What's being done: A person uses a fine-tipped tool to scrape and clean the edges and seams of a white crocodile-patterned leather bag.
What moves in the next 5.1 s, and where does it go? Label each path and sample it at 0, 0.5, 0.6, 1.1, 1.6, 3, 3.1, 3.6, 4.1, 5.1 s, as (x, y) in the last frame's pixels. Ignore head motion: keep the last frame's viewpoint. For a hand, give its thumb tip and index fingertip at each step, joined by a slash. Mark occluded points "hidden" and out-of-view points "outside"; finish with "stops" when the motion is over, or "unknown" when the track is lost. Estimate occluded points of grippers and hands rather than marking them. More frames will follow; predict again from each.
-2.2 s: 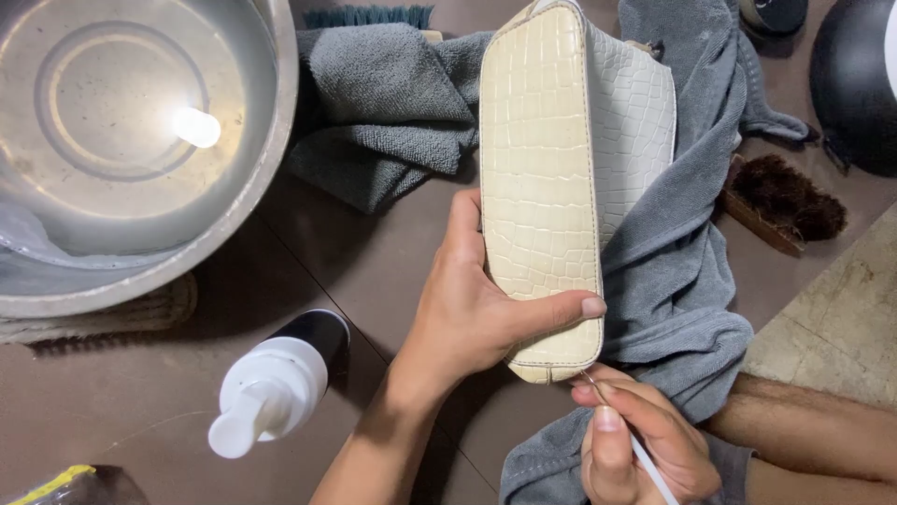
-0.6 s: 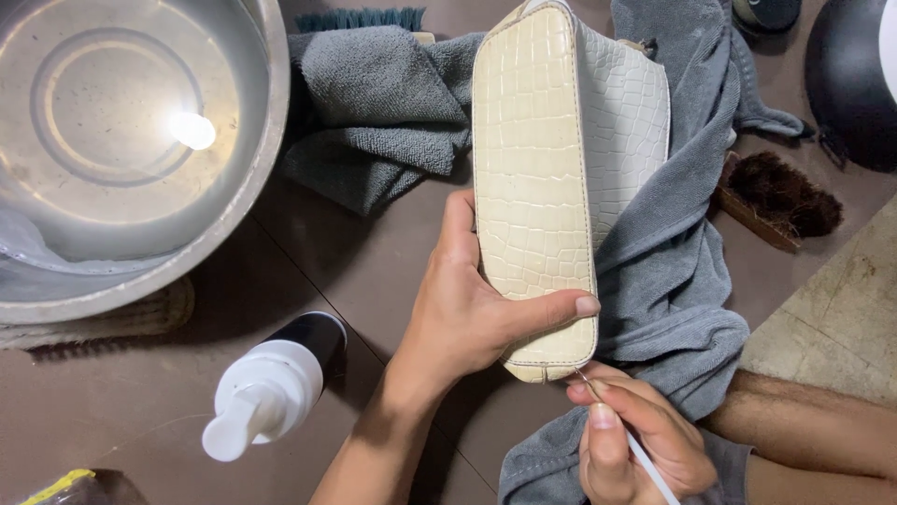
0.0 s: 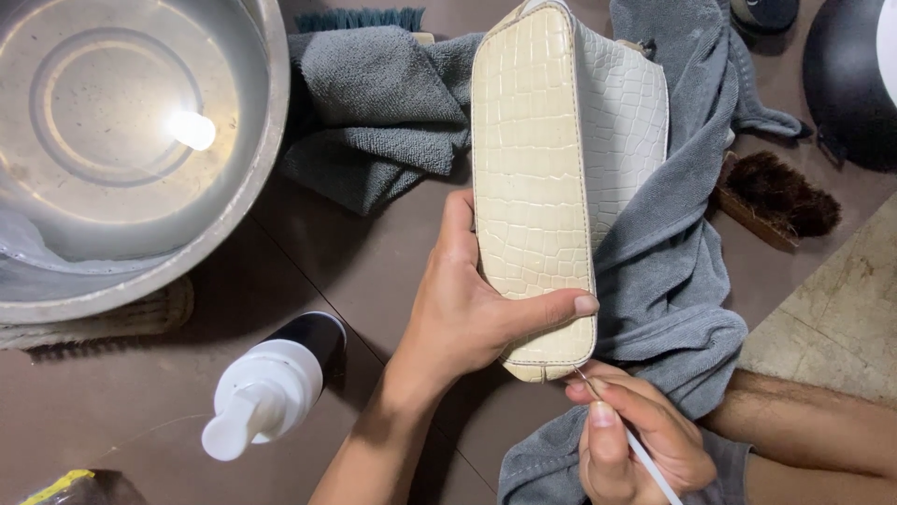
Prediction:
white-handled metal pick tool: (634, 445) (633, 444) (630, 446) (631, 449) (630, 450) (630, 446) (630, 447) (630, 447) (628, 445) (651, 441)

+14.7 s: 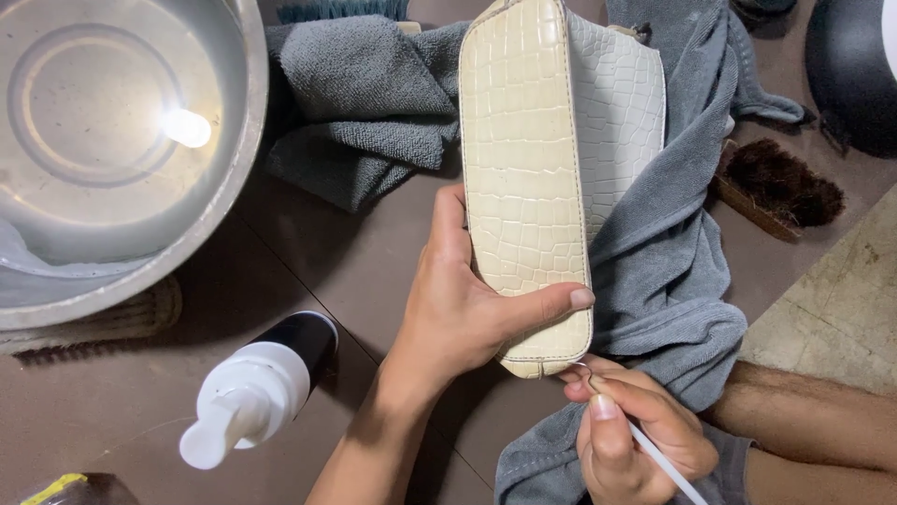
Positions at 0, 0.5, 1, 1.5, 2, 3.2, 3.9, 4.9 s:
white crocodile-patterned leather bag: (547, 168) (545, 168) (543, 168) (543, 169) (543, 169) (544, 169) (551, 172) (565, 212)
white-handled metal pick tool: (641, 439) (640, 438) (642, 439) (642, 438) (641, 438) (636, 437) (659, 447) outside
left hand: (578, 299)/(503, 200) (578, 301)/(501, 201) (577, 301)/(500, 201) (576, 300)/(500, 202) (577, 300)/(500, 202) (578, 301)/(501, 201) (584, 303)/(505, 204) (531, 312)/(512, 238)
right hand: (605, 409)/(591, 387) (602, 410)/(593, 389) (605, 411)/(589, 394) (603, 410)/(590, 390) (604, 410)/(589, 387) (596, 407)/(581, 387) (611, 408)/(597, 394) (633, 468)/(624, 442)

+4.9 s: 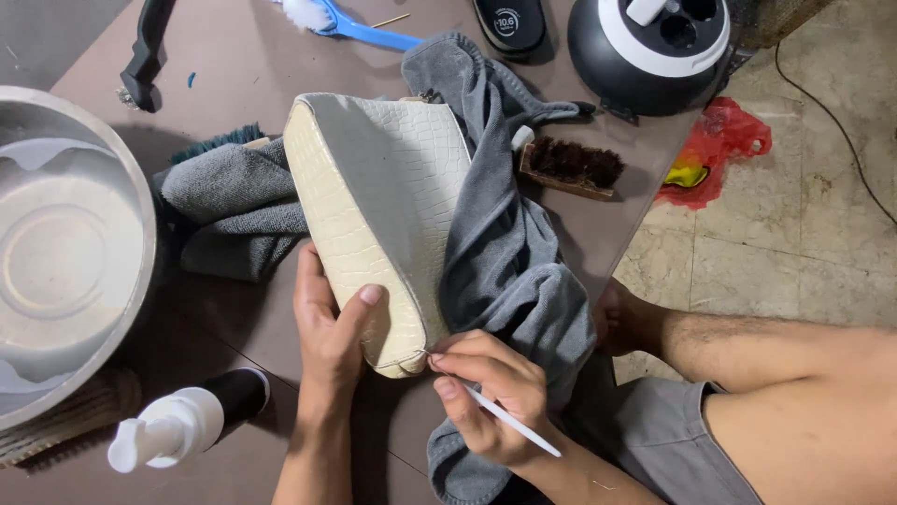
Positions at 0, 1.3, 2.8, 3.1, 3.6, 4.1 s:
white crocodile-patterned leather bag: (378, 217) (316, 238) (318, 225) stops
white-handled metal pick tool: (495, 410) (492, 469) (477, 401) stops
left hand: (368, 294)/(351, 246) (381, 322)/(341, 282) (371, 308)/(347, 270) stops
right hand: (440, 383)/(437, 368) (453, 423)/(435, 420) (453, 366)/(432, 383) stops

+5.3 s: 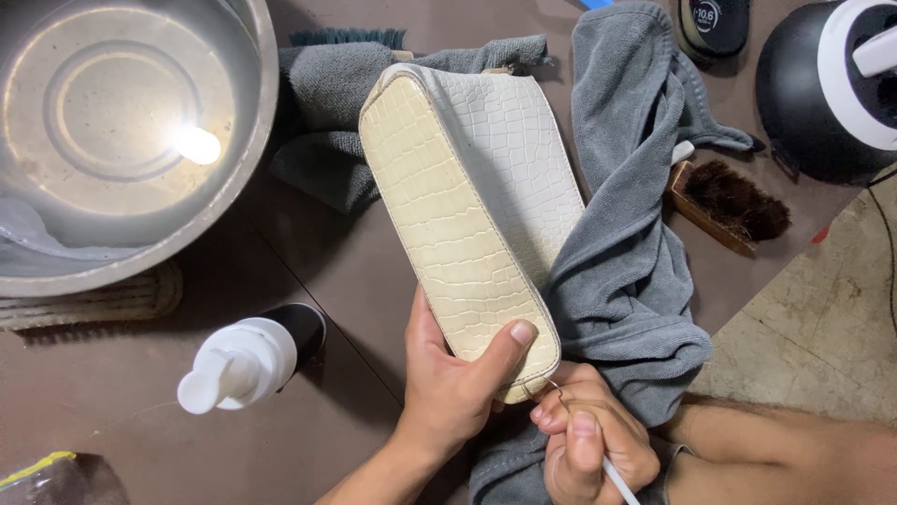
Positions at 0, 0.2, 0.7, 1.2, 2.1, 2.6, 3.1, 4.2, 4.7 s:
white crocodile-patterned leather bag: (472, 217) (473, 218) (472, 217) (473, 215) (475, 217) (473, 214) (474, 214) (499, 229) (500, 224)
white-handled metal pick tool: (607, 464) (607, 465) (607, 464) (606, 462) (604, 449) (601, 448) (596, 452) (624, 483) (633, 477)
left hand: (516, 333)/(486, 277) (516, 333)/(485, 274) (517, 334)/(487, 274) (517, 332)/(486, 273) (520, 337)/(486, 274) (521, 333)/(484, 274) (524, 332)/(488, 273) (551, 390)/(486, 283) (549, 383)/(474, 279)
right hand: (578, 421)/(548, 426) (580, 420)/(550, 428) (578, 421)/(548, 426) (579, 421)/(549, 429) (565, 410)/(566, 400) (565, 414)/(575, 388) (558, 411)/(568, 411) (565, 428)/(595, 448) (588, 429)/(616, 440)

